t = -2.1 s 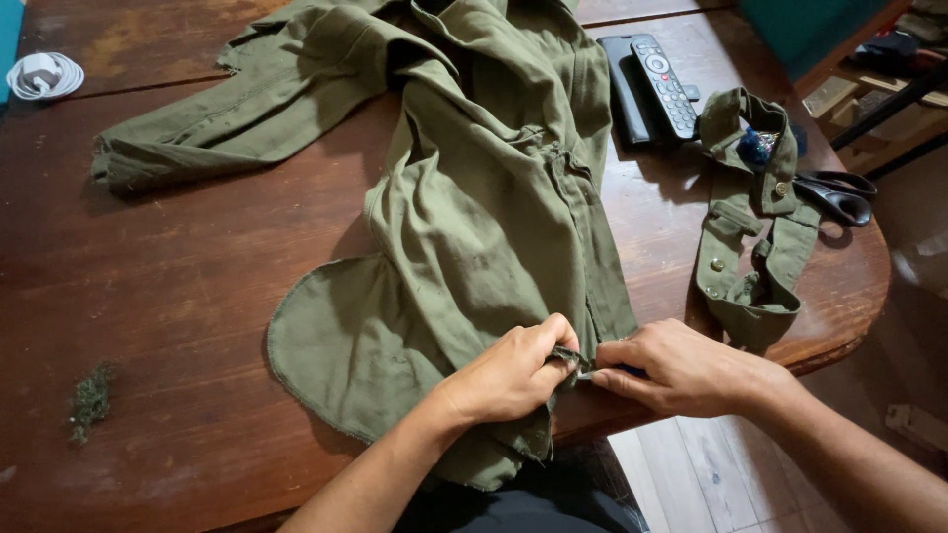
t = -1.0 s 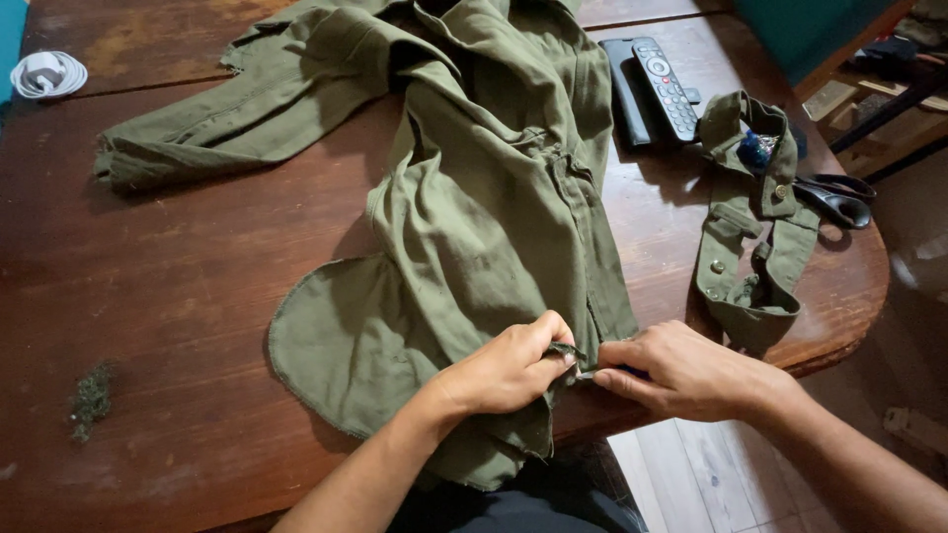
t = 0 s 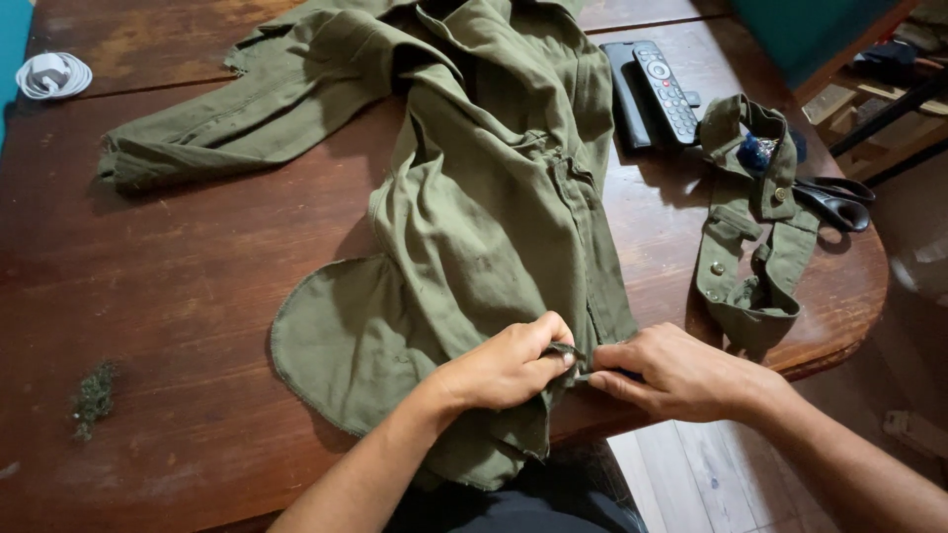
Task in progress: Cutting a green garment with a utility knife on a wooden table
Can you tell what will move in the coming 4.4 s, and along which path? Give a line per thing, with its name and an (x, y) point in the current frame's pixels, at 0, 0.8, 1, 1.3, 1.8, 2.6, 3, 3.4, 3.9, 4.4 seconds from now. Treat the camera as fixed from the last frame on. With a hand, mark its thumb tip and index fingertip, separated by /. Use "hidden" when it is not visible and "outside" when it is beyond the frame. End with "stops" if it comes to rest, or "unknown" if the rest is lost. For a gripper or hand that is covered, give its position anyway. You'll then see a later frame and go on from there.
blue-handled thread snips: (595, 375) (591, 377) (589, 376) (589, 376) (607, 378) (599, 403) (599, 401) (603, 391) (576, 395) (565, 397)
left hand: (567, 359)/(562, 353) (562, 356)/(559, 350) (562, 358)/(558, 353) (562, 357)/(559, 354) (559, 350)/(555, 345) (515, 408)/(522, 364) (526, 370)/(543, 357) (542, 384)/(541, 386) (550, 378)/(551, 381) (552, 374)/(550, 379)
right hand: (595, 380)/(618, 385) (592, 382)/(613, 386) (588, 381)/(611, 387) (587, 383)/(609, 386) (579, 404)/(596, 367) (590, 381)/(576, 386) (582, 388)/(578, 384) (579, 416)/(582, 381) (581, 400)/(600, 402) (572, 401)/(601, 404)

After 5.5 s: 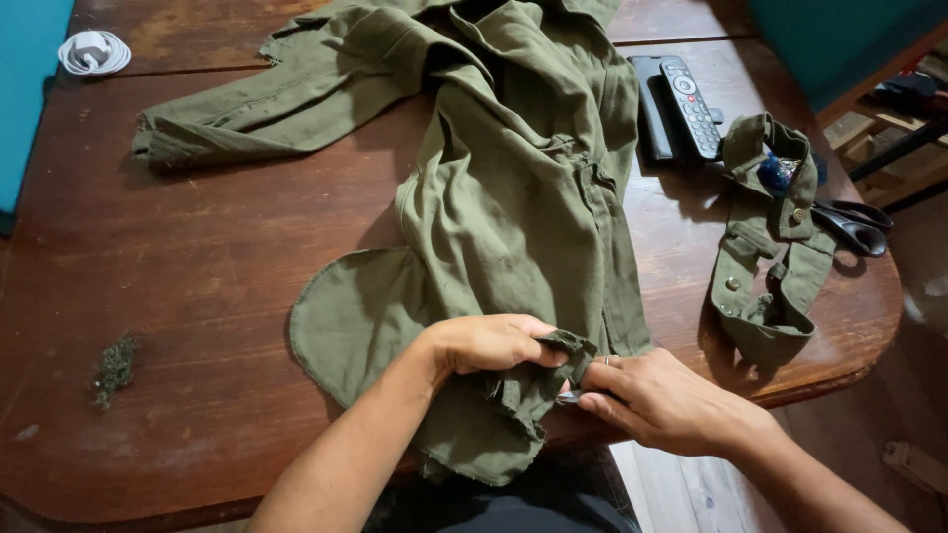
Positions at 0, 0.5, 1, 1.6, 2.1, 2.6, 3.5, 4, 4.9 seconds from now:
olive green shirt: (510, 200) (510, 200) (510, 200) (509, 200) (509, 200) (509, 201) (508, 201) (508, 205) (493, 211)
blue-handled thread snips: (572, 397) (567, 398) (563, 398) (560, 395) (557, 395) (556, 395) (552, 395) (608, 389) (550, 429)
left hand: (561, 365)/(572, 370) (559, 364)/(570, 368) (561, 361)/(575, 365) (566, 349)/(566, 372) (568, 348)/(564, 376) (567, 345)/(566, 363) (567, 342)/(565, 359) (560, 354)/(543, 333) (483, 475)/(463, 450)
right hand: (582, 404)/(584, 399) (577, 403)/(601, 403) (575, 406)/(577, 398) (574, 403)/(570, 390) (568, 401)/(563, 389) (566, 404)/(565, 383) (562, 403)/(569, 392) (579, 438)/(597, 392) (531, 430)/(525, 409)

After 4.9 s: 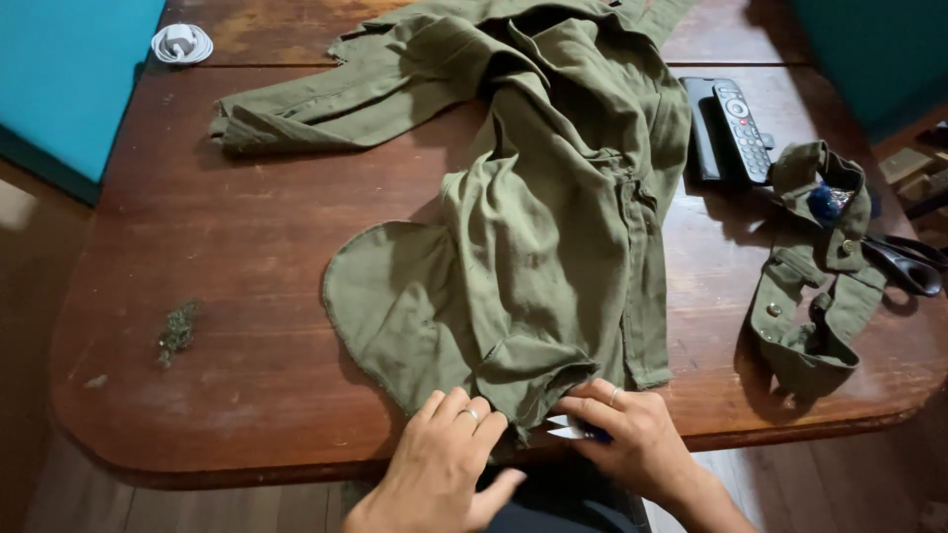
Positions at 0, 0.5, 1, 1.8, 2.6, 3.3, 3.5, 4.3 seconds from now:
blue-handled thread snips: (579, 429) (578, 402) (582, 389) (587, 402) (566, 410) stops
left hand: (511, 465)/(494, 438) (533, 409)/(509, 404) (529, 363)/(504, 386) (548, 363)/(523, 384) (555, 368)/(516, 395) (554, 369)/(518, 397) (554, 369)/(520, 398) (553, 366)/(512, 397)
right hand: (560, 428)/(556, 406) (560, 409)/(549, 375) (555, 400)/(561, 378) (583, 415)/(586, 398) (579, 412)/(610, 436) (578, 412)/(610, 436) (576, 411)/(610, 434) (573, 412)/(603, 439)

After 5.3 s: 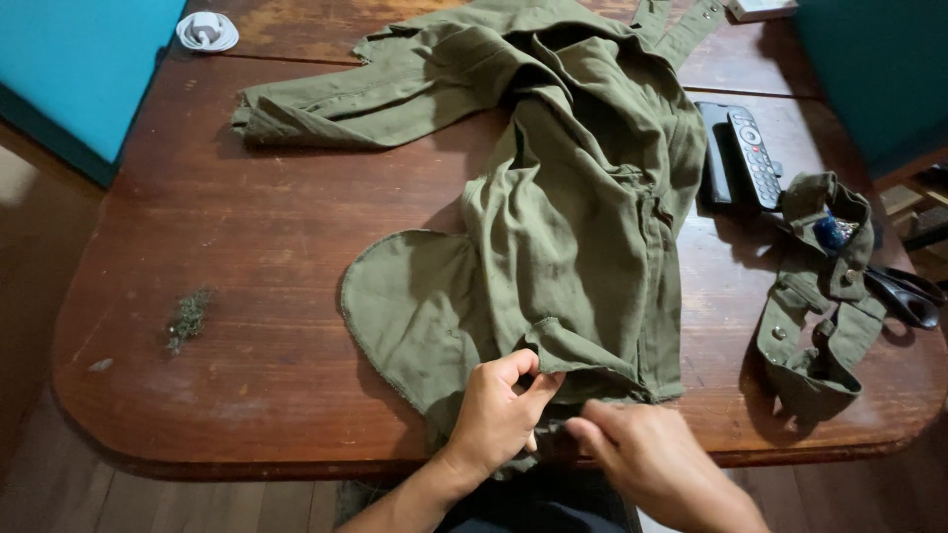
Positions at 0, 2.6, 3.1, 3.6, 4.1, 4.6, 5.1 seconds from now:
olive green shirt: (558, 227) (541, 176) stops
blue-handled thread snips: hidden hidden hidden hidden (741, 381) (745, 392) (736, 359)
small green fabric scrap: hidden (109, 260) (151, 248) (162, 242) stops
left hand: (565, 368)/(541, 399) (136, 272)/(150, 258) (167, 273)/(181, 248) (163, 252)/(161, 245) (160, 268)/(171, 252) (158, 253)/(155, 265) (138, 245)/(133, 249)

